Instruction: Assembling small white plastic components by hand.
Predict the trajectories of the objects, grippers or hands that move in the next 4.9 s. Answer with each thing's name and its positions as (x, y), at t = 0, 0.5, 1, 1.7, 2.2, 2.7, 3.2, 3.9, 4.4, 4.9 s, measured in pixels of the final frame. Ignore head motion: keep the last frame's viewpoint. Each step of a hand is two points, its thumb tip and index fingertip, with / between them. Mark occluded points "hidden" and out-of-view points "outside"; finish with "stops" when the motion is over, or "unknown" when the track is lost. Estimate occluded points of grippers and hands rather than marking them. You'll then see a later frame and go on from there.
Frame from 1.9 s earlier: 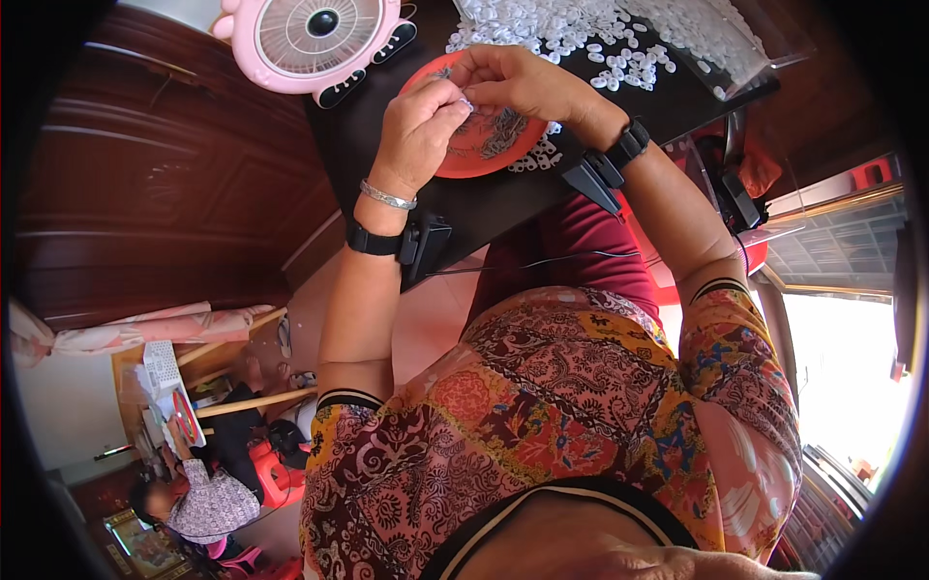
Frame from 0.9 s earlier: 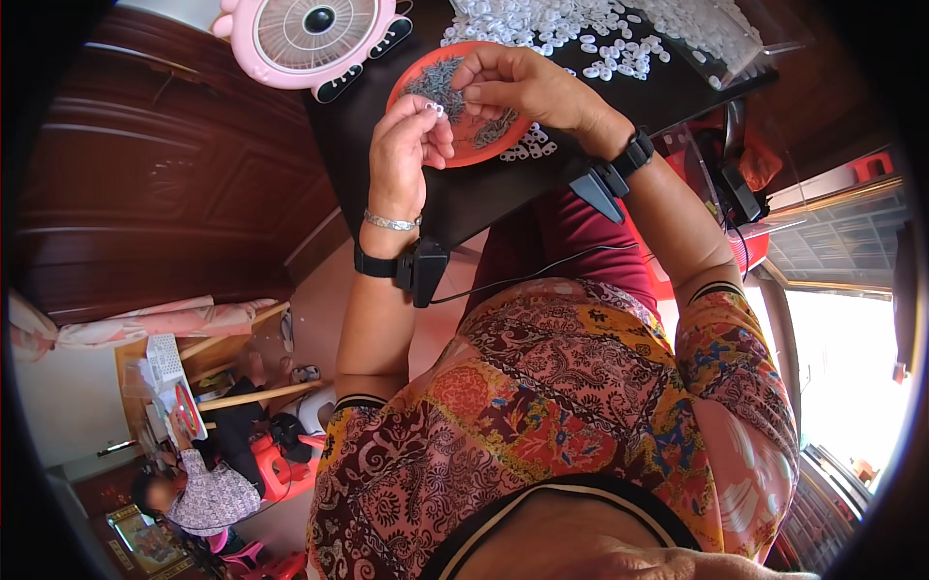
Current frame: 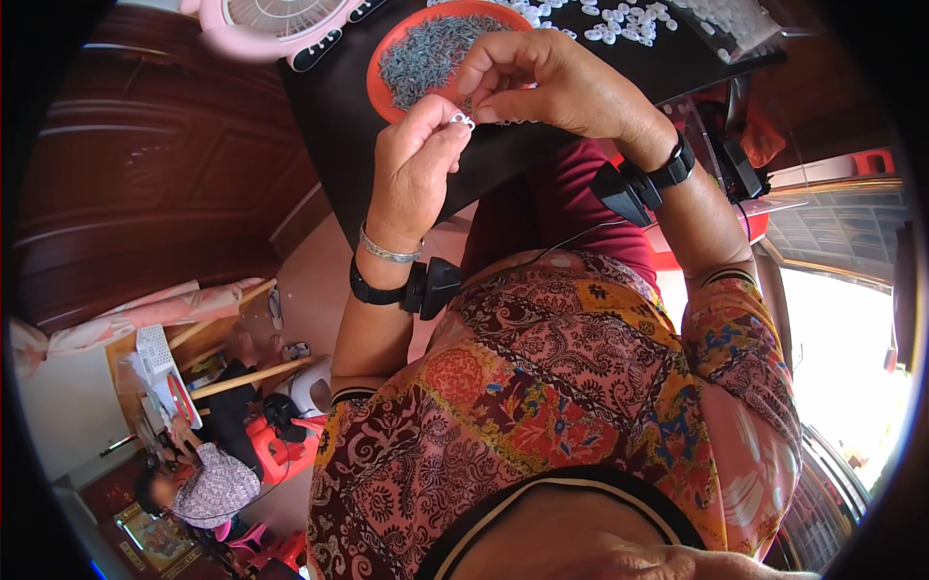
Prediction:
white plastic piece with holes: (463, 122) (469, 124) (471, 130) (472, 133) (476, 135) (482, 138) (487, 147) (479, 145) (502, 131) (505, 143)
small grey metal pin: (472, 112) (473, 115) (475, 120) (479, 125) (482, 127) (482, 131) (493, 140) (484, 136) (507, 121) (511, 134)
white oval plastic cap: hidden hidden hidden hidden hidden hidden hidden hidden (516, 101) (517, 122)
left hand: (463, 125)/(462, 138) (469, 127)/(470, 138) (468, 137)/(463, 143) (470, 137)/(466, 149) (476, 143)/(469, 152) (480, 144)/(478, 146) (485, 150)/(484, 165) (476, 143)/(483, 158) (499, 128)/(502, 142) (503, 143)/(503, 160)
right hand: (481, 114)/(463, 95) (486, 120)/(469, 103) (485, 126)/(471, 112) (496, 127)/(474, 112) (494, 131)/(474, 114) (491, 139)/(480, 123) (510, 118)/(502, 107) (577, 21)/(571, 12) (534, 95)/(510, 82) (534, 117)/(513, 108)

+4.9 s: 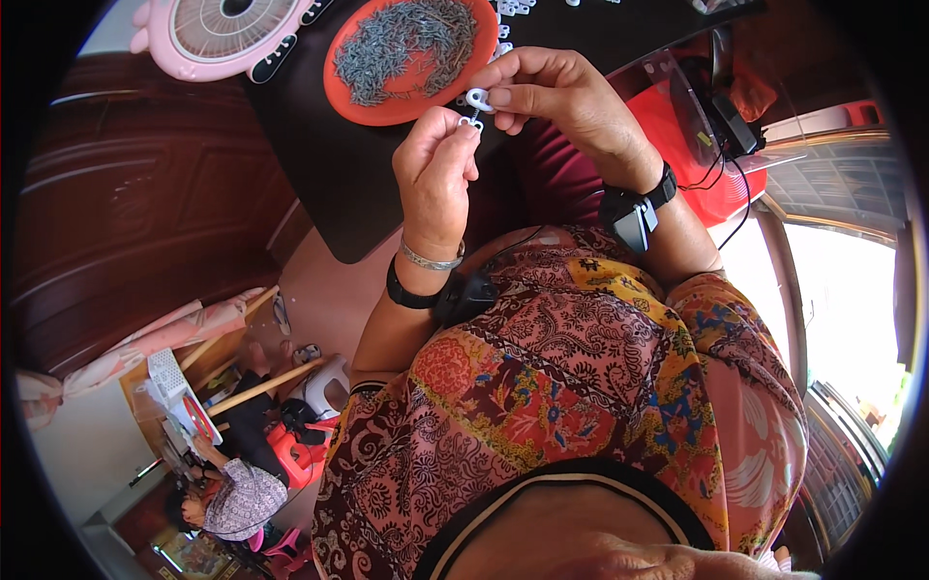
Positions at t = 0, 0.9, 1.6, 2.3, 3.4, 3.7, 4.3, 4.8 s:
white plastic piece with holes: (470, 125) (477, 131) (481, 129) (470, 134) (466, 130) (474, 138) (468, 152) (475, 140)
white oval plastic cap: (479, 100) (473, 116) (475, 114) (477, 104) (468, 120) (474, 131) (468, 143) (475, 137)
left hand: (468, 125)/(470, 143) (472, 128)/(472, 150) (471, 130)/(475, 150) (459, 134)/(466, 150) (459, 129)/(467, 150) (465, 127)/(470, 152) (445, 131)/(446, 172) (455, 125)/(454, 168)
right hand: (496, 93)/(473, 87) (488, 124)/(467, 110) (488, 115)/(471, 101) (492, 99)/(479, 92) (476, 147)/(458, 116) (479, 159)/(461, 128) (464, 172)/(457, 135) (471, 158)/(466, 137)

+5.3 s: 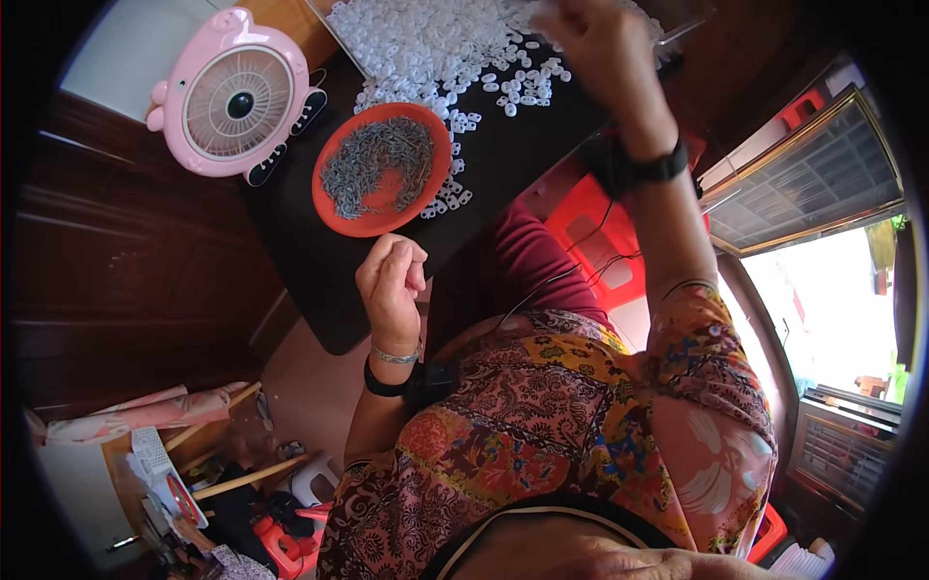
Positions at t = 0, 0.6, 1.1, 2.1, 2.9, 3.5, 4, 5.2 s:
white plastic piece with holes: hidden hidden hidden hidden hidden (428, 208) (413, 225) (420, 245)
left hand: (398, 242)/(418, 258) (360, 236)/(377, 199) (166, 377)/(83, 90) unknown
right hand: (543, 22)/(544, 10) (499, 99)/(497, 91) (499, 101)/(499, 102) (477, 78)/(478, 76) (475, 77)/(471, 71) (441, 202)/(438, 192) (445, 206)/(443, 197) (401, 191)/(401, 186)

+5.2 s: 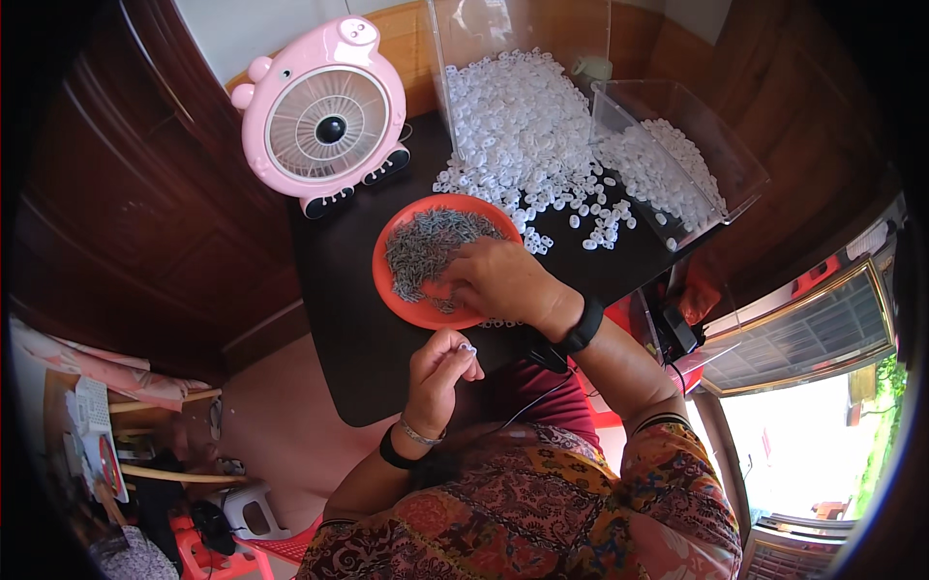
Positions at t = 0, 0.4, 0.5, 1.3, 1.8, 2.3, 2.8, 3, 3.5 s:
white plastic piece with holes: (467, 349) (467, 350) (465, 347) (465, 350) (475, 362) (477, 366) (481, 376) (483, 380) (478, 369)
left hand: (466, 349)/(470, 357) (465, 349)/(468, 356) (464, 347)/(468, 355) (463, 349)/(463, 361) (472, 363)/(470, 372) (473, 367)/(469, 375) (479, 377)/(471, 383) (481, 379)/(473, 385) (474, 368)/(473, 379)
right hand: (460, 289)/(460, 283) (460, 283)/(463, 275) (466, 290)/(469, 282) (490, 345)/(490, 339) (499, 356)/(499, 350) (499, 363)/(499, 358) (499, 372)/(498, 368) (500, 377)/(499, 371) (494, 367)/(492, 362)

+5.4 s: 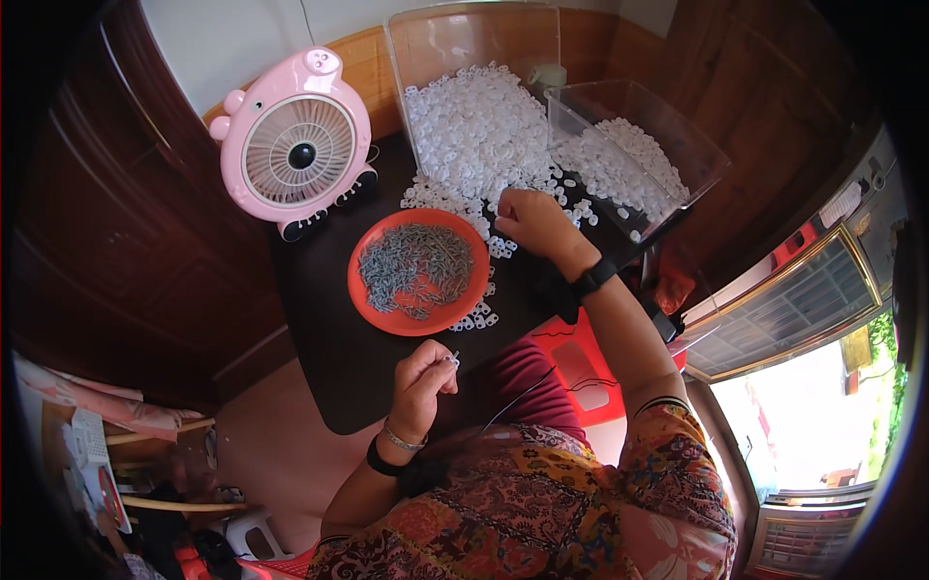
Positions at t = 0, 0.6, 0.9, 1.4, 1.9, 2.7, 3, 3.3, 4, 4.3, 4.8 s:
right hand: (498, 224)/(501, 215) (463, 336)/(457, 332) (470, 331)/(462, 327) (463, 336)/(452, 330) (463, 337)/(453, 331) (461, 347)/(451, 340) (458, 355)/(444, 345) (471, 346)/(459, 332) (471, 350)/(460, 338) (470, 355)/(459, 344) (466, 360)/(456, 350)

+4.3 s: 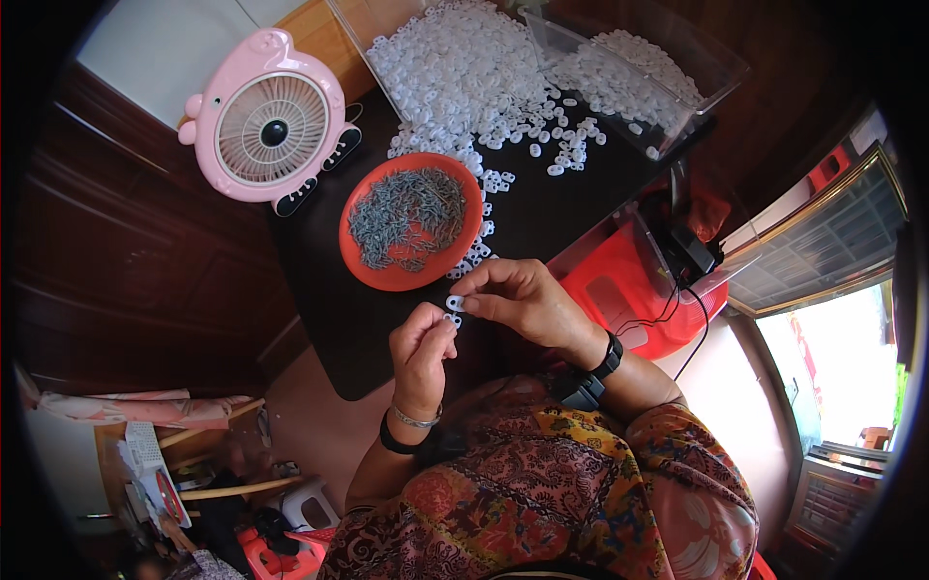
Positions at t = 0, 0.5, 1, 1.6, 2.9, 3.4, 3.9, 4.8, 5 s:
white plastic piece with holes: (453, 320) (453, 318) (452, 315) (457, 323) (455, 324) (454, 331) (548, 132) hidden hidden
white oval plastic cap: (456, 303) (453, 309) (453, 308) (457, 319) (455, 320) (453, 328) (547, 129) hidden hidden
right hand: (469, 305)/(455, 295) (466, 311)/(455, 301) (464, 332)/(451, 306) (459, 342)/(453, 309) (451, 339)/(446, 313) (452, 345)/(455, 323) (552, 150)/(559, 117) (568, 156)/(565, 152) (563, 149)/(561, 142)

